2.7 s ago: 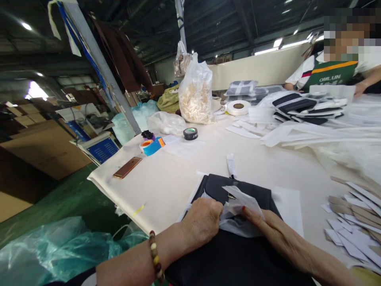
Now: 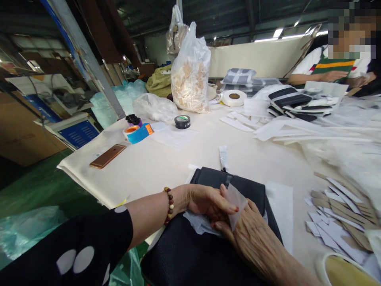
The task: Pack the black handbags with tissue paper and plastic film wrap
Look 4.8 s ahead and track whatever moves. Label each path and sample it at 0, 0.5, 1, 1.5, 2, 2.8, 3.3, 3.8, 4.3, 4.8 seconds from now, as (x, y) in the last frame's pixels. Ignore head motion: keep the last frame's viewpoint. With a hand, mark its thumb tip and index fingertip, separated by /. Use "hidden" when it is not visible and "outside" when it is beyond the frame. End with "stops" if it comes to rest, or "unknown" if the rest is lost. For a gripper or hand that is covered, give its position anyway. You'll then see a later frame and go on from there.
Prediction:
translucent tissue paper sheet: (220, 214) (210, 222) (230, 227) (232, 228) (227, 225) (227, 222) (228, 208) (228, 208) (226, 207) (223, 202)
left hand: (232, 210)/(234, 221) (225, 227)/(233, 222) (224, 231)/(233, 227) (222, 231)/(234, 228) (226, 229)/(234, 224) (213, 218)/(206, 216) (205, 217)/(199, 212) unknown
right hand: (216, 221)/(218, 193) (214, 227)/(219, 190) (249, 213)/(239, 204) (243, 212)/(240, 218) (250, 220)/(256, 236) (256, 228)/(263, 242) (256, 227)/(261, 241) (254, 227)/(262, 242) (250, 225)/(259, 239) (215, 217)/(219, 221)

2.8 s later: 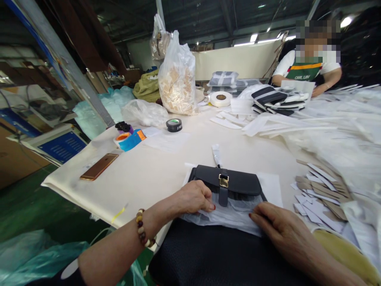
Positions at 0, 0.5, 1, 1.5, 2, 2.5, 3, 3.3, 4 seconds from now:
translucent tissue paper sheet: (226, 213) (226, 200) (226, 201) (223, 200) (220, 196) (218, 194) (218, 196) stops
left hand: (213, 211)/(206, 210) (206, 211)/(199, 207) unknown
right hand: (251, 214)/(259, 226) (251, 213)/(258, 225) (250, 213)/(258, 227) (247, 213)/(256, 224) (214, 211)/(219, 214) (208, 209)/(215, 216) (205, 211)/(211, 215) stops

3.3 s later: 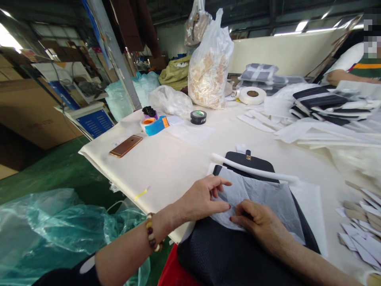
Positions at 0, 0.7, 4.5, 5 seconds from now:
left hand: (230, 212)/(232, 192) (232, 245)/(233, 227) unknown
right hand: (234, 215)/(241, 223) (234, 217)/(241, 223) (203, 199)/(219, 209) (217, 208)/(224, 217)

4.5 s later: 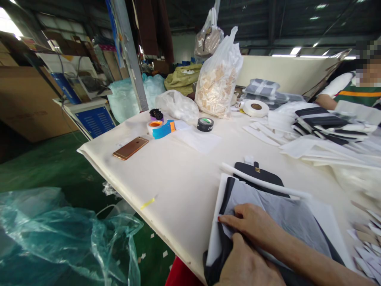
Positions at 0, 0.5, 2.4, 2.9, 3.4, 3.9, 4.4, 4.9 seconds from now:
black handbag: (265, 230) (265, 230) (261, 214) (268, 224) (273, 209) (273, 211) (277, 211) (271, 211)
translucent tissue paper sheet: (268, 218) (266, 220) (257, 223) stops
right hand: (220, 215)/(238, 227) (236, 226)/(250, 239) (273, 164)/(274, 165) (292, 185)/(290, 188) (291, 171)/(298, 176) (292, 172)/(299, 177) (292, 174)/(297, 180) (293, 187)/(290, 192)

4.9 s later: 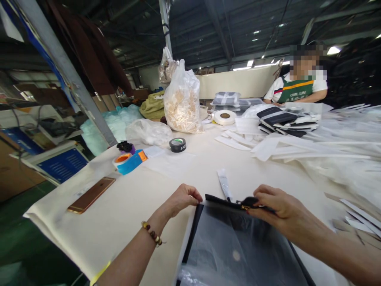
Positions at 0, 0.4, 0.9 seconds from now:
black handbag: (235, 245) (240, 256) outside
white foam wrap sheet: (310, 258) (310, 258) (306, 269)
left hand: (197, 205)/(202, 202) (238, 270)/(246, 224) outside/(252, 242)
right hand: (249, 208)/(250, 214) (253, 256)/(247, 265) (341, 277)/(312, 246)

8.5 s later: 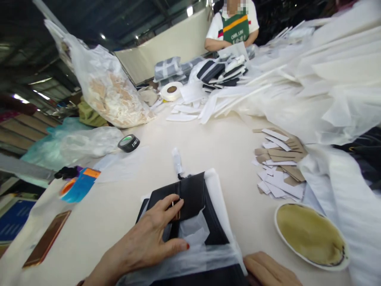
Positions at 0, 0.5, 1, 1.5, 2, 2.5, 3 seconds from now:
left hand: (184, 243)/(184, 202) (183, 255)/(183, 208) (165, 260)/(175, 229) (120, 256)/(136, 228) outside (182, 188)/(180, 185) (187, 183)/(184, 180)

